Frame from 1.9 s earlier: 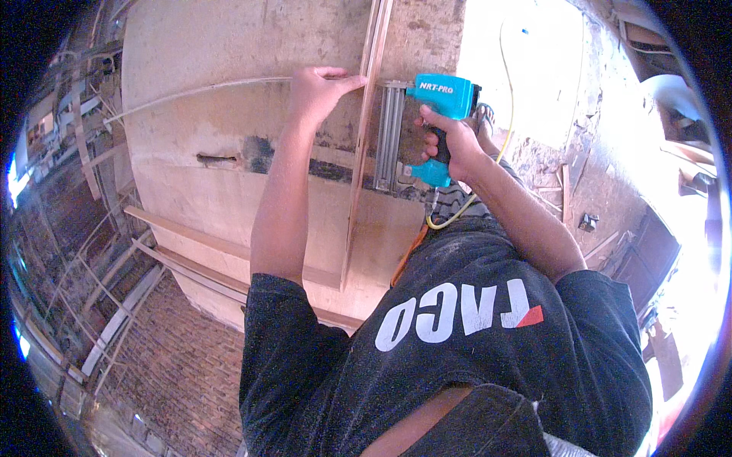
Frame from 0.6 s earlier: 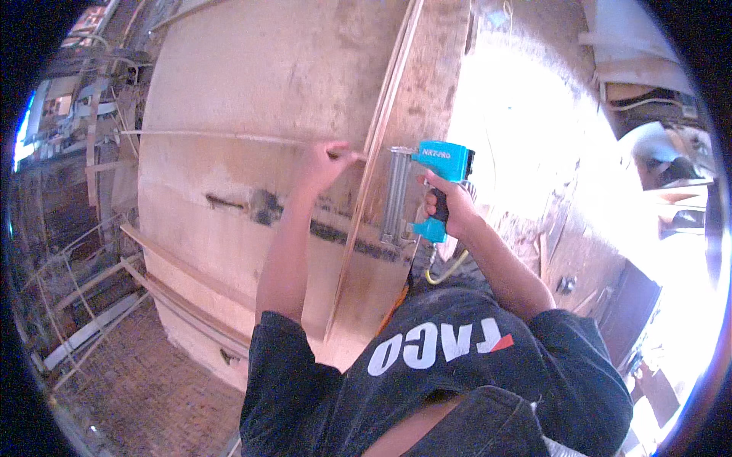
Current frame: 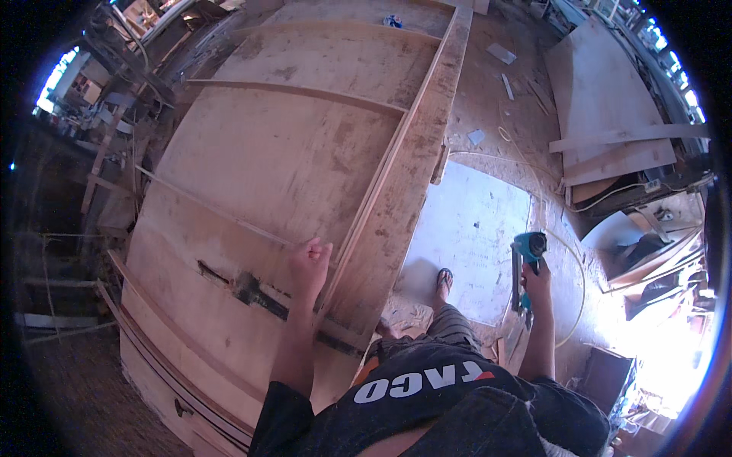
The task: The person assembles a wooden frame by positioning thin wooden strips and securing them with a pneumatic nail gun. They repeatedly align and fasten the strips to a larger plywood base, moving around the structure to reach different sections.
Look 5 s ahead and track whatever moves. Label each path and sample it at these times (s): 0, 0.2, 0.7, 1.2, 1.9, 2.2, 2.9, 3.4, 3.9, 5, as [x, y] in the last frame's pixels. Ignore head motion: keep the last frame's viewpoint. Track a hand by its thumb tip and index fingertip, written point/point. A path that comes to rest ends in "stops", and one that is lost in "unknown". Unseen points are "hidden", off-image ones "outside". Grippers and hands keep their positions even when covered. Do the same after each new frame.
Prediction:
teal pneumatic nail gun: [527, 265] [535, 254] [547, 209] [534, 196] [520, 162] [525, 166] [503, 147] [507, 150] [496, 143] [532, 233]
short wooden strip: [368, 194] [368, 194] [368, 194] [378, 167] [358, 162] [291, 171] [266, 343] [274, 334] [276, 339] [320, 161]
yellow air hose: [583, 280] [587, 276] [592, 221] [608, 187] hidden hidden hidden hidden hidden [562, 252]
left hand: [331, 246]/[319, 240] [357, 222]/[338, 216] [358, 216]/[346, 217] [365, 213]/[355, 210] [352, 205]/[328, 207] [306, 234]/[288, 231] [265, 322]/[261, 352] [282, 311]/[274, 347] [283, 311]/[278, 352] [334, 198]/[316, 190]
right hand: [524, 262]/[527, 255] [536, 250]/[538, 249] [546, 207]/[546, 205] [532, 188]/[535, 192] [517, 156]/[518, 159] [520, 158]/[521, 162] [499, 133]/[501, 142] [503, 135]/[506, 146] [491, 128]/[495, 138] [531, 225]/[531, 230]

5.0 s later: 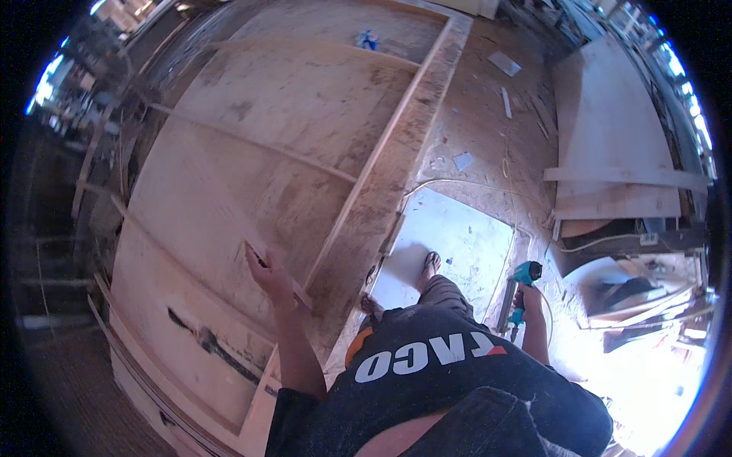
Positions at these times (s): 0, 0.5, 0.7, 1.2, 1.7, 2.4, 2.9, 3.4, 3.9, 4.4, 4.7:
teal pneumatic nail gun: [519, 291] [537, 276] [543, 252] [541, 170] [456, 55] [410, 45] [412, 48] [437, 53] [468, 65] [472, 67] [477, 68]
short wooden strip: [238, 217] [363, 99] [344, 98] [314, 114] stops
wooden frame with crosspieces: [257, 144] [257, 144] [257, 144] [257, 144] [256, 152] [246, 136] [250, 140] [268, 139] [298, 148] [315, 153] [312, 149]
yellow air hose: [550, 320] [561, 302] [555, 257] [517, 143] [518, 114] hidden hidden [502, 132] [513, 140] stops
left hand: [268, 251]/[247, 240] [355, 160]/[342, 148] [338, 148]/[326, 139] [316, 141]/[302, 142] [295, 305]/[271, 310] [301, 320]/[275, 333] [310, 318]/[281, 339] [343, 332]/[316, 351] [384, 351]/[366, 372] [397, 356]/[377, 376] [396, 353]/[374, 372]
right hand: [519, 282]/[519, 287] [532, 279]/[528, 288] [537, 259]/[537, 265] [539, 175]/[539, 170] [466, 75]/[458, 73] [423, 67]/[417, 56] [425, 72]/[423, 60] [453, 81]/[451, 69] [482, 92]/[479, 79] stops

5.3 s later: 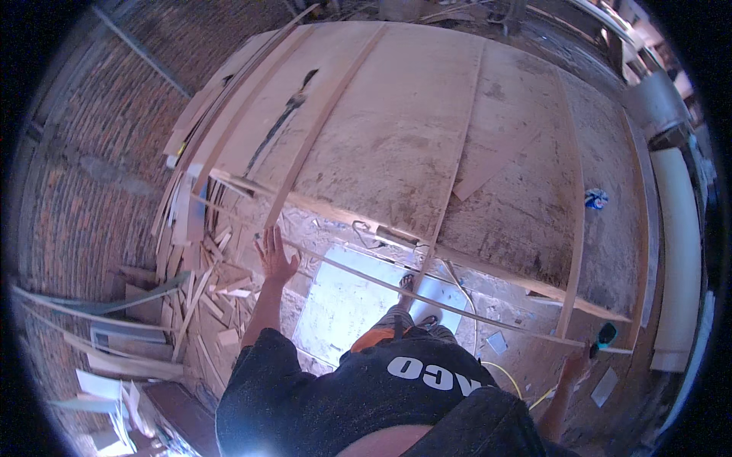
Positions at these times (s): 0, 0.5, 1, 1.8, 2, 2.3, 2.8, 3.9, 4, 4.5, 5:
teal pneumatic nail gun: [600, 340] [559, 418] outside outside outside [554, 445] [616, 410] [677, 259] [681, 244] [691, 209] [687, 179]
yellow air hose: [509, 377] [504, 394] [451, 425] [544, 416] [562, 409] [589, 412] hidden hidden hidden [689, 204] [675, 159]
left hand: [294, 256]/[275, 226] [318, 312]/[301, 298] [398, 328]/[389, 328] [567, 392]/[565, 381] [600, 391]/[597, 386] [642, 377]/[641, 372] [650, 317]/[646, 310] [650, 197]/[644, 195] [651, 188]/[646, 186] [656, 164]/[654, 164] [655, 175]/[650, 172]
right hand: [577, 351]/[590, 340] [533, 414]/[546, 411] [424, 452]/[433, 452] outside outside [547, 445]/[544, 446] [612, 407]/[610, 407] [675, 258]/[673, 259] [680, 244]/[679, 243] [689, 205]/[690, 206] [684, 174]/[685, 177]

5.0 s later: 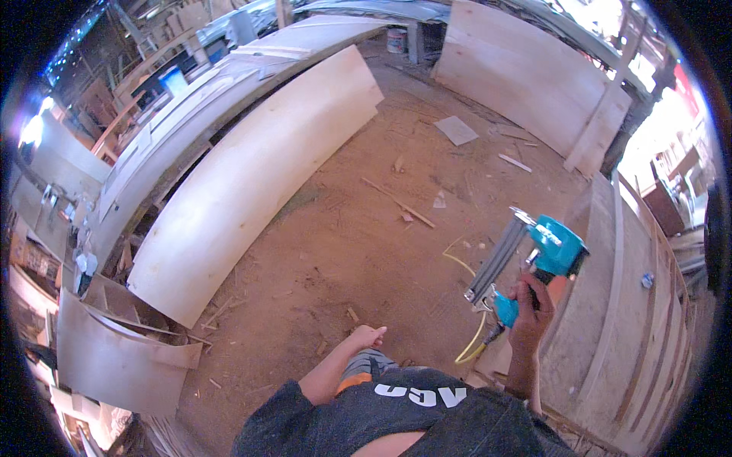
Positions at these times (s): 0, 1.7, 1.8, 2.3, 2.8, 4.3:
teal pneumatic nail gun: [532, 265] outside outside outside outside outside
yellow air hose: [469, 343] [342, 412] [356, 418] [449, 436] [528, 415] [608, 402]
left hand: [386, 330]/[381, 341] [340, 363]/[336, 357] [351, 366]/[348, 359] [439, 389]/[425, 387] [520, 334]/[496, 341] [610, 394]/[600, 398]
right hand: [521, 287]/[522, 276] outside outside unknown

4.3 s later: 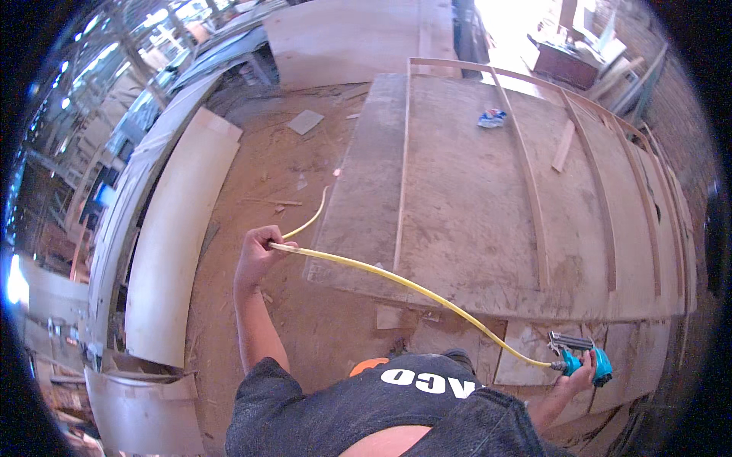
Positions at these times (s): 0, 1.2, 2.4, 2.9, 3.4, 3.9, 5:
teal pneumatic nail gun: [581, 361] [570, 227] stops
wooden frame with crosspieces: [598, 183] [594, 202] [596, 196] stops
long wooden strip: hidden hidden [685, 241] [685, 241] [685, 241] [685, 241] [672, 249]
yellow air hose: [332, 258] [474, 170] [500, 202] stops
left hand: [296, 245]/[276, 253] [396, 264]/[384, 255] [548, 356]/[543, 356] [598, 369]/[597, 366] [651, 340]/[650, 338] [645, 326]/[643, 325] [661, 321]/[657, 320]
right hand: [588, 352]/[595, 347] [571, 212]/[573, 214] [484, 443]/[481, 443] [563, 439]/[562, 439] [561, 444]/[560, 445] [649, 385]/[655, 384] [676, 325]/[673, 323]

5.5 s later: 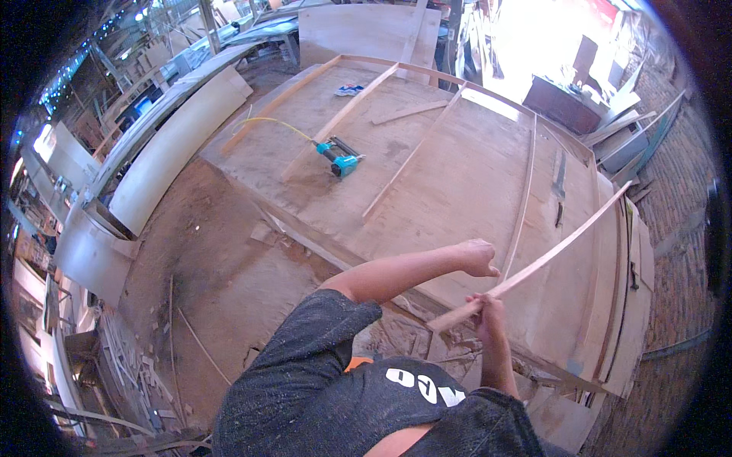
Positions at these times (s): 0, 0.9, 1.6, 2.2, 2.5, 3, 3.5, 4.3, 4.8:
long wooden strip: [549, 255] [492, 267] [470, 289] [480, 299] [467, 298] [453, 286] [457, 277] [432, 250] [382, 273]
left hand: [496, 276]/[482, 261] [455, 310]/[448, 304] [346, 366]/[350, 354] [314, 336]/[298, 321] [292, 286]/[277, 272] [277, 227]/[263, 216] [288, 221]/[274, 209] [342, 196]/[358, 202] [297, 207]/[311, 212]
right hand: [481, 295]/[475, 296] [501, 321]/[502, 316] [559, 246]/[548, 250] [562, 270]/[547, 261] [555, 284]/[543, 268] [541, 283]/[530, 259] [545, 274]/[533, 252] [492, 246]/[491, 239] [458, 289]/[457, 284]

